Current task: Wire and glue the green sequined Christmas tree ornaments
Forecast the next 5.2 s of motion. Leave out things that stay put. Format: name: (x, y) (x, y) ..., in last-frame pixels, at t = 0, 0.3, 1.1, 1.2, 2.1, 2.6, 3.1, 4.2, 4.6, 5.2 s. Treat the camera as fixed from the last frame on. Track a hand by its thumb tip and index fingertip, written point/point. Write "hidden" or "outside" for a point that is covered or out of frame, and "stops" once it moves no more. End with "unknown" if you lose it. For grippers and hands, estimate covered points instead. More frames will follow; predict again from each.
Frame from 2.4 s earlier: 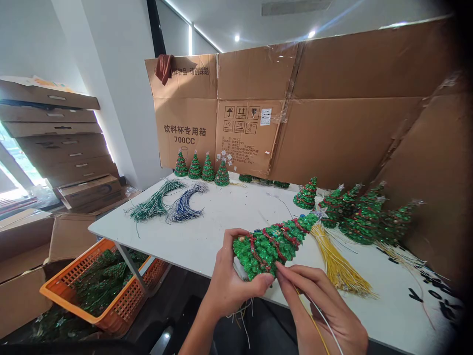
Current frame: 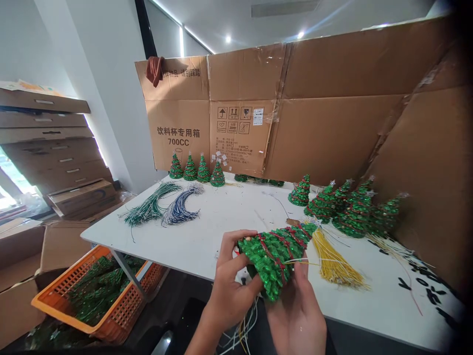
green sequined Christmas tree with red garland: (276, 253) (276, 254) (277, 253) (277, 253) (277, 254) (295, 255) (294, 257) (282, 255) (274, 255) (275, 254)
yellow and white wire pair: (305, 261) (303, 259) (303, 258) (303, 258) (301, 257) (317, 264) hidden hidden hidden hidden
left hand: (265, 267)/(271, 262) (261, 269)/(266, 270) (254, 264)/(263, 279) (254, 263)/(262, 280) (258, 263)/(263, 268) (231, 253)/(234, 258) (222, 242)/(221, 237) (259, 263)/(269, 275) (256, 259)/(264, 270) (256, 261)/(265, 277)
right hand: (299, 257)/(298, 236) (295, 252)/(295, 237) (293, 251)/(297, 238) (291, 251)/(296, 238) (295, 252)/(295, 237) (335, 259)/(316, 241) (323, 255)/(312, 241) (304, 255)/(296, 240) (291, 256)/(291, 240) (289, 253)/(297, 238)

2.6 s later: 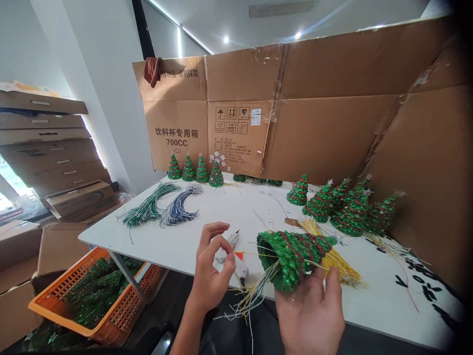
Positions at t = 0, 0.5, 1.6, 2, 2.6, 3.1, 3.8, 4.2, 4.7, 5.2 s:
green sequined Christmas tree with red garland: (293, 254) (292, 256) (280, 254) (271, 254) (273, 254) (270, 255) (271, 256) stops
left hand: (229, 253)/(232, 258) (220, 242)/(219, 237) (257, 263)/(267, 274) (253, 259)/(262, 269) (254, 261)/(263, 276) (254, 263)/(265, 272) (258, 264)/(269, 268) (259, 263)/(269, 274) (260, 265)/(264, 280) (263, 267)/(264, 287)
right hand: (332, 258)/(313, 240) (320, 254)/(310, 241) (301, 254)/(293, 239) (289, 255)/(288, 239) (286, 252)/(295, 237) (285, 253)/(287, 238) (284, 257)/(290, 238) (282, 254)/(287, 236) (280, 257)/(285, 233) (284, 262)/(287, 239)

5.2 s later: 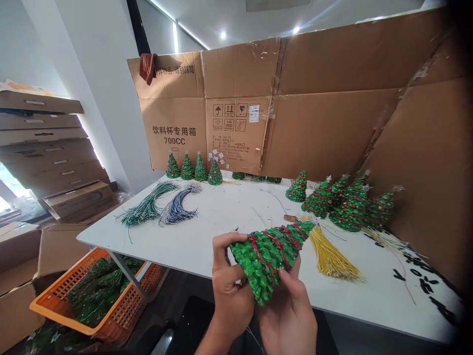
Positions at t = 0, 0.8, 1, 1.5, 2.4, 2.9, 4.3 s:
green sequined Christmas tree with red garland: (269, 255) (267, 256) (265, 256) (264, 257) (265, 255) (271, 255) (207, 216)
left hand: (261, 264)/(263, 284) (265, 267)/(263, 269) (264, 264)/(264, 270) (264, 267)/(264, 272) (264, 267)/(262, 271) (268, 270)/(267, 269) (200, 233)/(201, 224)
right hand: (282, 259)/(285, 235) (283, 262)/(286, 237) (282, 261)/(282, 238) (279, 258)/(285, 234) (281, 261)/(289, 233) (283, 258)/(291, 235) (230, 253)/(232, 241)

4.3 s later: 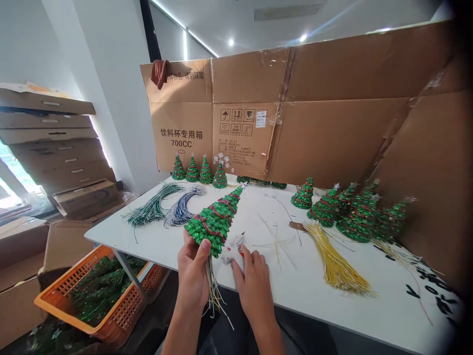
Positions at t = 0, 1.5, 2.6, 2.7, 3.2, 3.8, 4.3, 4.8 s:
green sequined Christmas tree with red garland: (215, 220) (220, 224) (221, 229) (220, 227) (208, 221) (234, 231) (262, 249) (268, 256)
white hot glue gun: (234, 250) (265, 259) (268, 258) (267, 259) (260, 246) (234, 273) hidden hidden
left hand: (208, 237)/(208, 228) (224, 251)/(220, 237) (225, 258)/(218, 246) (226, 255)/(219, 244) (205, 239)/(202, 227) (230, 264)/(229, 242) (259, 286)/(258, 265) (253, 267)/(263, 270)
right hand: (236, 258)/(238, 246) (256, 262)/(246, 268) (260, 264)/(253, 276) (259, 264)/(251, 274) (254, 256)/(250, 250) (231, 264)/(231, 260) (284, 255)/(273, 234) (288, 256)/(280, 239)

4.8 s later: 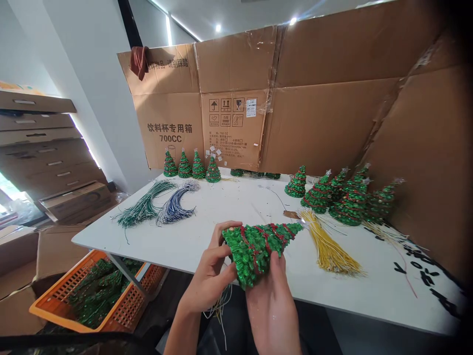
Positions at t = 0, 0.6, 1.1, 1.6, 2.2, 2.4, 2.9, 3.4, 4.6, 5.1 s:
left hand: (243, 260)/(254, 262) (254, 260)/(255, 259) (255, 259)/(257, 257) (250, 254)/(258, 255) (248, 255)/(254, 259) (246, 255)/(245, 269) (242, 253)/(248, 266) (236, 251)/(244, 265) (238, 251)/(242, 271) (240, 253)/(243, 273)
right hand: (278, 246)/(272, 229) (268, 248)/(272, 232) (270, 246)/(275, 232) (272, 245)/(274, 231) (272, 246)/(274, 232) (271, 245)/(274, 231) (267, 247)/(269, 232) (267, 248)/(270, 232) (263, 247)/(272, 232) (262, 246)/(272, 232)

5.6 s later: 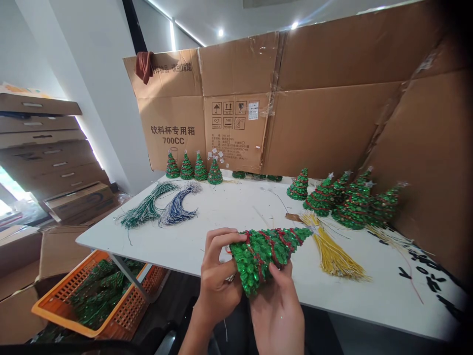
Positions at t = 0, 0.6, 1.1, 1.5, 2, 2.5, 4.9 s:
green sequined Christmas tree with red garland: (266, 252) (266, 253) (267, 253) (267, 253) (267, 253) (268, 252) (241, 237)
left hand: (245, 258)/(249, 274) (244, 258)/(249, 276) (246, 259)/(249, 277) (246, 260)/(246, 280) (246, 260)/(246, 281) (248, 259)/(259, 269) (208, 255)/(228, 250)
right hand: (272, 255)/(277, 239) (266, 253)/(276, 237) (265, 255)/(276, 237) (266, 256)/(278, 238) (266, 257)/(278, 239) (270, 253)/(280, 237) (289, 252)/(281, 261)

